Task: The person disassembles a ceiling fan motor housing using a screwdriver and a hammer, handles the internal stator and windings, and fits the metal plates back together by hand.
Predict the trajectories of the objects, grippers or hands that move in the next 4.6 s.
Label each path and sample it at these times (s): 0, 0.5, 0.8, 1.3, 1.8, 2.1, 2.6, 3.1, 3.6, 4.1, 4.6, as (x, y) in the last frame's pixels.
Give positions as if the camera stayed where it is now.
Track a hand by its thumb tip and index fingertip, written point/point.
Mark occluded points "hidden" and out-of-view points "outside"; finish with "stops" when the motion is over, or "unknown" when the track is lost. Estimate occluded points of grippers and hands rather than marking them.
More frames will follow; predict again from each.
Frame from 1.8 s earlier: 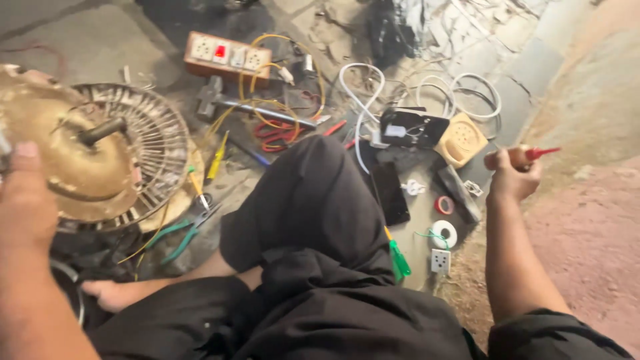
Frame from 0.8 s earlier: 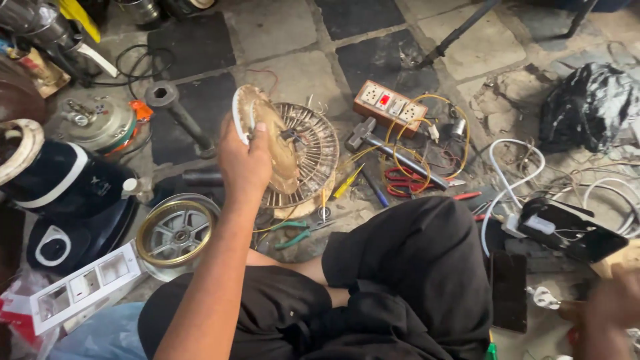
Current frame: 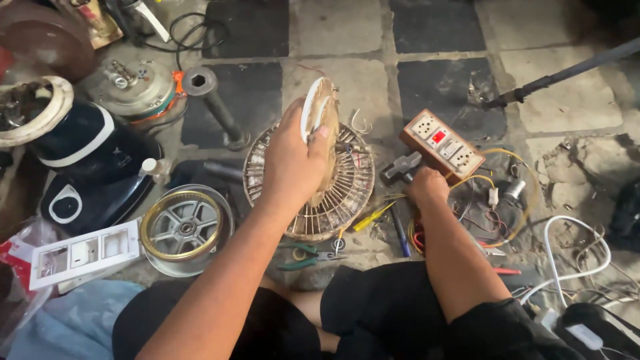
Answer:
round fan motor cover with stator and shaft: (321, 130) (332, 125) (326, 128) (318, 137) (316, 137) (311, 142) (304, 143) (305, 145) (308, 142) (304, 145) (302, 142)
steel hammer: (420, 178) (472, 131) (514, 131) (428, 202) (453, 195) (411, 200) (403, 198) (398, 199) (417, 194) (429, 195) (432, 197)
left hand: (324, 128)/(309, 94) (338, 134)/(319, 97) (332, 131)/(312, 95) (319, 132)/(305, 94) (316, 130)/(303, 94) (308, 131)/(296, 102) (301, 132)/(287, 102) (300, 132)/(284, 103) (303, 132)/(284, 101) stops
right hand: (405, 186)/(421, 179) (435, 118)/(449, 114) (463, 116)/(467, 132) (386, 192)/(398, 196) (410, 187)/(420, 187) (378, 200)/(386, 196) (372, 202)/(381, 198) (370, 198)/(378, 195) (379, 194)/(390, 188) (389, 190)/(398, 190) (395, 192)/(405, 188)

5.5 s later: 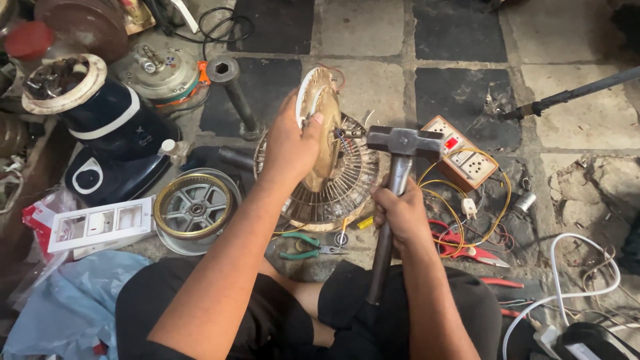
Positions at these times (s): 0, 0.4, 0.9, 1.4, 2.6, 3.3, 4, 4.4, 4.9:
round fan motor cover with stator and shaft: (320, 127) (322, 121) (325, 121) (324, 128) (313, 129) (326, 122) (331, 119) (330, 120) (322, 123)
steel hammer: (396, 186) (421, 182) (432, 185) (411, 185) (422, 182) (435, 181) (421, 182) (419, 181) (398, 186)
left hand: (316, 116)/(303, 85) (321, 113)/(308, 80) (327, 115)/(317, 80) (322, 117)/(313, 83) (309, 114)/(301, 85) (324, 114)/(312, 80) (334, 118)/(322, 88) (332, 119)/(322, 91) (321, 116)/(309, 89)
right hand: (373, 190)/(384, 185) (394, 180)/(402, 183) (406, 183)/(416, 183) (386, 186)/(395, 184) (399, 181)/(409, 178) (408, 178)/(420, 175) (396, 183)/(402, 179) (397, 183)/(405, 179) (379, 191)/(385, 185)

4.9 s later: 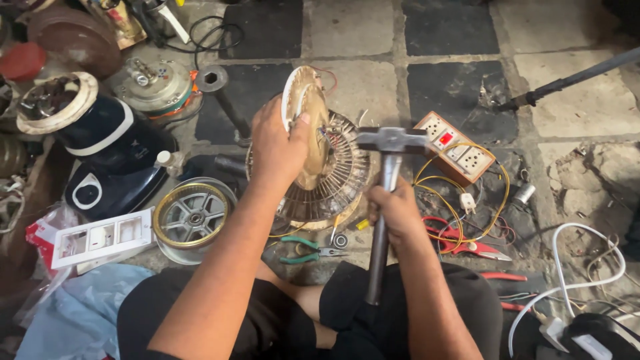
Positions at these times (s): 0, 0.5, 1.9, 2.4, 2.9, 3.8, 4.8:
round fan motor cover with stator and shaft: (306, 125) (317, 121) (285, 108) (279, 112) (260, 117) (280, 124) (271, 136)
steel hammer: (387, 185) (388, 182) (408, 182) (404, 195) (396, 197) (401, 211) (401, 211)
left hand: (304, 118)/(290, 93) (319, 121)/(306, 92) (345, 170)/(327, 138) (341, 168)/(295, 127) (328, 168)/(281, 120) (327, 178)/(279, 117) (290, 151)/(280, 137)
right hand: (368, 191)/(374, 184) (369, 186)/(378, 183) (394, 179)/(400, 181) (393, 194)/(400, 195) (387, 195)/(410, 178) (370, 66)/(342, 92) (324, 98)/(335, 103)

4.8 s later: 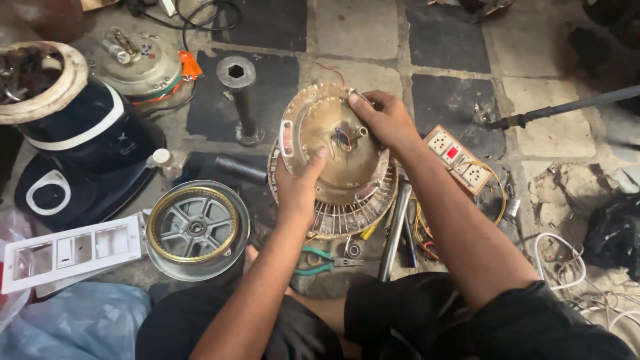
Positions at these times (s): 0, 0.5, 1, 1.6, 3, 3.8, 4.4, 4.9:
round fan motor cover with stator and shaft: (334, 142) (326, 165) (331, 169) (326, 176) (332, 184) (332, 184) (335, 176) (340, 172)
steel hammer: (398, 215) (398, 215) (398, 215) (398, 215) (406, 198) stops
left hand: (324, 154)/(308, 137) (319, 160)/(304, 145) (318, 165)/(322, 160) (274, 165)/(263, 160) (272, 160)/(276, 159) (301, 185)/(300, 164) (319, 168)/(323, 137) (340, 167)/(342, 156)
right hand: (356, 101)/(359, 105) (368, 145)/(366, 121) (354, 141)/(360, 129) (349, 150)/(352, 135) (377, 199)/(375, 184) (355, 170)/(355, 154) (348, 163)/(351, 155) (356, 160)/(360, 153)

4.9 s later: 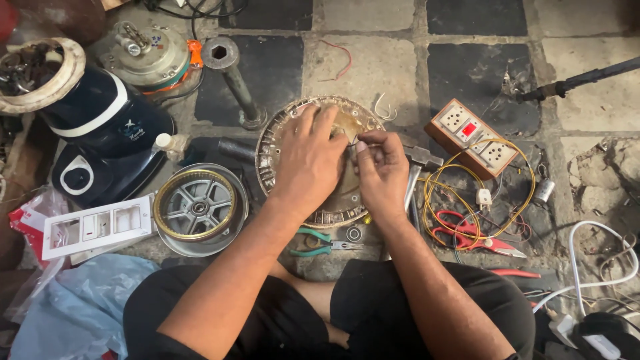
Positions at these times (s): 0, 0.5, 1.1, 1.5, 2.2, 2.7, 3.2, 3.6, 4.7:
left hand: (339, 152)/(341, 141) (341, 160)/(338, 152) (332, 174)/(337, 155) (338, 177)/(343, 148) (351, 131)/(346, 123) (344, 135)/(341, 129) (346, 136)/(340, 133) (345, 136)/(338, 130) (330, 147)/(333, 132)
right hand: (359, 145)/(362, 138) (364, 147)/(377, 118) (356, 138)/(355, 133) (355, 136)/(354, 130) (350, 140)/(351, 131) (348, 140)/(348, 138) (347, 146)/(345, 139) (349, 141)/(349, 137) (350, 152)/(347, 145)

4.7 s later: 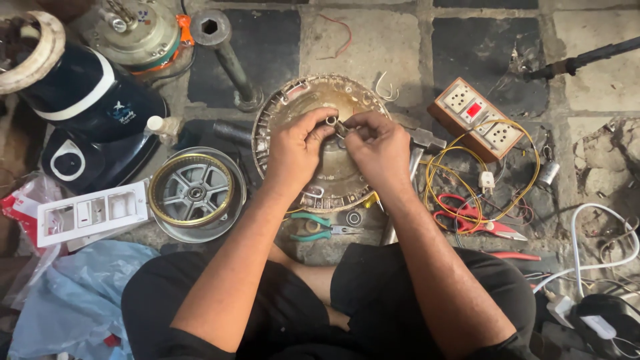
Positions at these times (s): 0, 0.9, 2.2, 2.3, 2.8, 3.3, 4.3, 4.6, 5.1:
round fan motor cover with stator and shaft: (325, 138) (326, 139) (327, 136) (328, 137) (330, 136) (332, 136) (332, 135) (331, 133) (337, 142)
left hand: (332, 127)/(335, 111) (327, 125)/(338, 108) (328, 129)/(341, 106) (328, 128)/(341, 105) (330, 128)/(343, 104) (334, 129)/(347, 106) (333, 128)/(345, 104) (334, 126)/(345, 102) (350, 131)/(352, 115)
right hand: (352, 133)/(350, 125) (352, 137)/(352, 131) (352, 131)/(358, 128) (353, 137)/(361, 129) (352, 135)/(363, 114) (352, 132)/(361, 121) (355, 130)/(370, 116) (355, 132)/(366, 127) (359, 136)/(368, 123)

